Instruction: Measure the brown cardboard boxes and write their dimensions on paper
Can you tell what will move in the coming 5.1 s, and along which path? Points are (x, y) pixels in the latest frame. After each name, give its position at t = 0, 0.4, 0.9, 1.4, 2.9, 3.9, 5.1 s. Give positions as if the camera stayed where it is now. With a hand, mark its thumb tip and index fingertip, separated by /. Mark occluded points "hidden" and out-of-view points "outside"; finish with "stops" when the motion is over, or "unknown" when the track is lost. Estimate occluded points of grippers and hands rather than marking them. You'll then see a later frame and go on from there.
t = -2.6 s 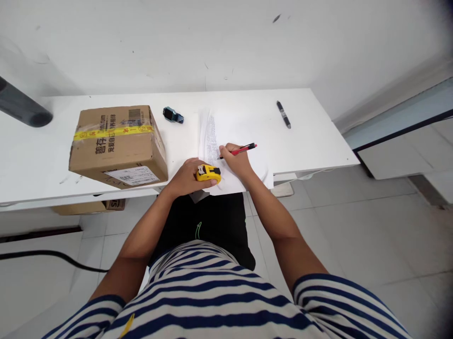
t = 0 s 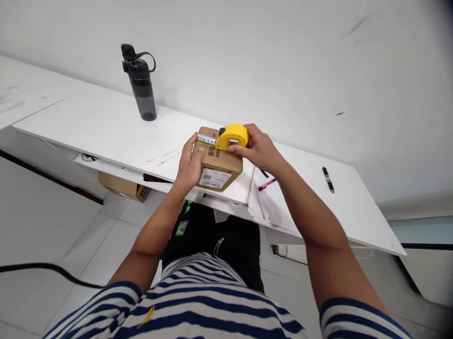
brown cardboard box with yellow tape: (217, 161) (217, 157) (215, 163) (213, 161) (210, 161) (203, 168) (205, 161)
yellow tape measure: (233, 137) (265, 147) (207, 129) (221, 114) (235, 144) hidden (250, 148)
left hand: (201, 148)/(198, 132) (200, 146)/(197, 131) (200, 145)/(192, 129) (201, 132)/(193, 125) (200, 134)/(197, 133) (180, 153)/(178, 141) (190, 160)/(182, 142)
right hand: (229, 150)/(234, 135) (262, 157)/(266, 145) (205, 137)/(213, 127) (212, 113)/(225, 108) (223, 147)/(241, 141) unknown

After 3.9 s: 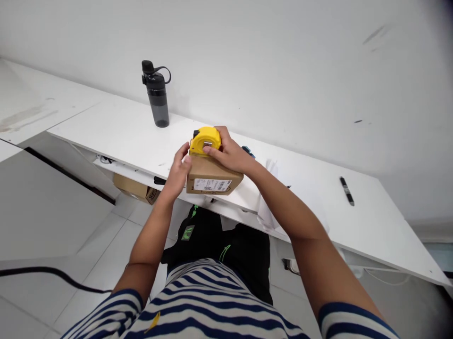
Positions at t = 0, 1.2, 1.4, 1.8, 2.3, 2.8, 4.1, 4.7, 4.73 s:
brown cardboard box with yellow tape: (212, 172) (214, 166) (213, 166) (214, 175) (211, 166) (215, 151) stops
yellow tape measure: hidden (260, 154) (255, 153) (200, 145) (256, 144) (258, 191) (268, 199) stops
red pen: (281, 190) (281, 190) (281, 190) (281, 190) (281, 190) (281, 190) (300, 195) stops
left hand: (190, 157)/(188, 146) (199, 165)/(193, 147) (199, 165)/(192, 146) (201, 165)/(185, 145) (201, 159)/(180, 144) (262, 195)/(249, 178) (276, 208)/(270, 200) stops

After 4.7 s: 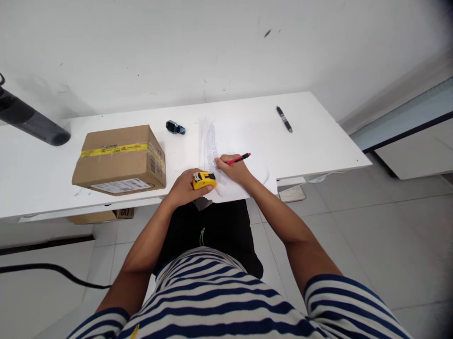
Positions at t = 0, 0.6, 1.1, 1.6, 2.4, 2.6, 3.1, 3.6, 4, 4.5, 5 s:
brown cardboard box with yellow tape: (120, 160) (120, 160) (120, 160) (120, 160) (120, 160) (120, 160) (132, 175) (129, 169) (130, 171) (132, 175) (138, 169)
yellow tape measure: (205, 180) (205, 180) (205, 180) (204, 182) (62, 182) (75, 152) (85, 157) (158, 143) (139, 143) (83, 152) (90, 125)
red pen: (236, 159) (239, 159) (239, 158) (241, 163) (184, 181) stops
left hand: (213, 188)/(209, 179) (212, 188)/(209, 178) (212, 188)/(210, 178) (212, 189)/(207, 182) (80, 208)/(49, 172) (83, 185)/(56, 169) (88, 183)/(81, 166) (90, 180)/(82, 164) (86, 178)/(83, 163) (83, 178)/(67, 166) (103, 163)/(88, 150)
right hand: (214, 159)/(226, 169) (216, 159)/(228, 169) (217, 157)/(227, 168) (224, 152)/(224, 159) (54, 212)/(70, 167) (73, 169)/(77, 142) (86, 172)/(86, 148) (159, 156)/(159, 137) (139, 158)/(138, 138) (77, 166)/(88, 144) (85, 134)/(83, 114)

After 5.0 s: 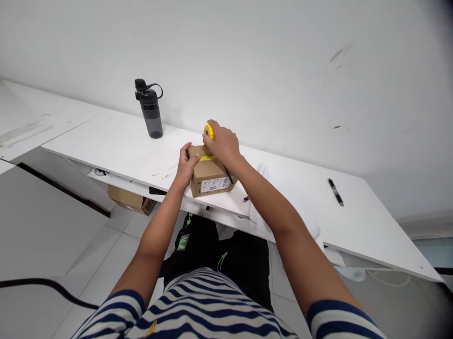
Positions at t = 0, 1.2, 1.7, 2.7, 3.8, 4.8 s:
brown cardboard box with yellow tape: (210, 171) (212, 168) (209, 174) (204, 170) (195, 177) (197, 171)
yellow tape measure: (210, 132) (225, 178) (213, 149) (217, 140) (181, 149) (245, 162)
left hand: (199, 156)/(191, 145) (199, 156)/(195, 147) (199, 157)/(196, 148) (179, 168)/(176, 160) (181, 166)/(171, 148) (177, 161)/(176, 150)
right hand: (206, 136)/(208, 124) (222, 180)/(226, 165) (210, 153)/(213, 140) (216, 143)/(220, 125) (182, 157)/(174, 136) (247, 170)/(239, 151)

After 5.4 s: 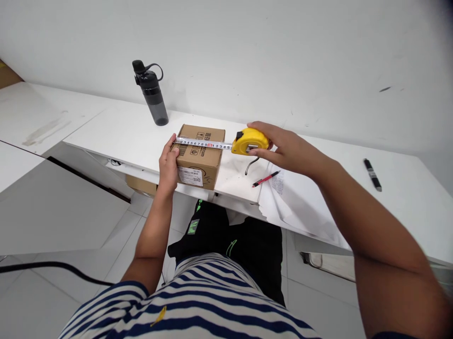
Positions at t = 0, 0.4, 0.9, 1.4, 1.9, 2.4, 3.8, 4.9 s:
yellow tape measure: (249, 142) (210, 137) (195, 132) (262, 210) (267, 199) (266, 198) (267, 197) (264, 216)
red pen: (265, 179) (265, 179) (265, 179) (265, 179) (328, 181) (315, 185) hidden (291, 180)
left hand: (175, 147)/(175, 135) (178, 146)/(177, 135) (184, 173)/(137, 136) (271, 225)/(277, 207) (275, 211)/(279, 192) (274, 210)/(276, 194) (274, 210)/(276, 196) (274, 246)/(277, 219)
right hand: (250, 153)/(243, 129) (208, 146)/(203, 122) (194, 152)/(200, 112) (289, 171)/(286, 158) (308, 165)/(294, 177) (291, 176)/(300, 190) unknown

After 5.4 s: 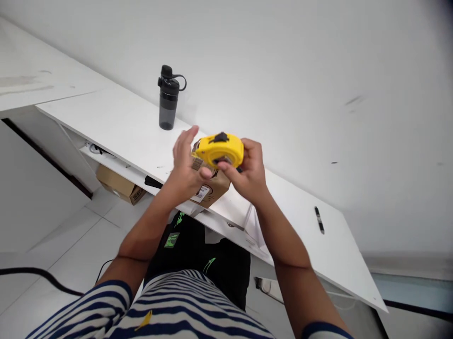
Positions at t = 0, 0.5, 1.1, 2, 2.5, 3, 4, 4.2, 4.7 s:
brown cardboard box with yellow tape: (210, 184) (206, 181) (209, 174) (209, 169) (213, 175) (214, 173) (217, 175) (216, 169) (222, 175)
yellow tape measure: (219, 151) (203, 151) (250, 173) (226, 131) (217, 136) (236, 161) (229, 147) (242, 133) (229, 160)
left hand: (217, 170)/(200, 130) (192, 164)/(192, 149) (189, 163)/(194, 151) (195, 145)/(175, 128) (198, 148)/(194, 135) (205, 151)/(216, 144) (204, 151)/(215, 142) (190, 149)/(188, 135) (189, 156)/(187, 152)
right hand: (218, 165)/(228, 141) (203, 158)/(200, 138) (252, 181)/(251, 159) (224, 131)/(225, 117) (213, 138)/(214, 127) (233, 166)/(232, 150) (226, 149)/(230, 133) (245, 132)/(244, 125) (236, 158)/(231, 148)

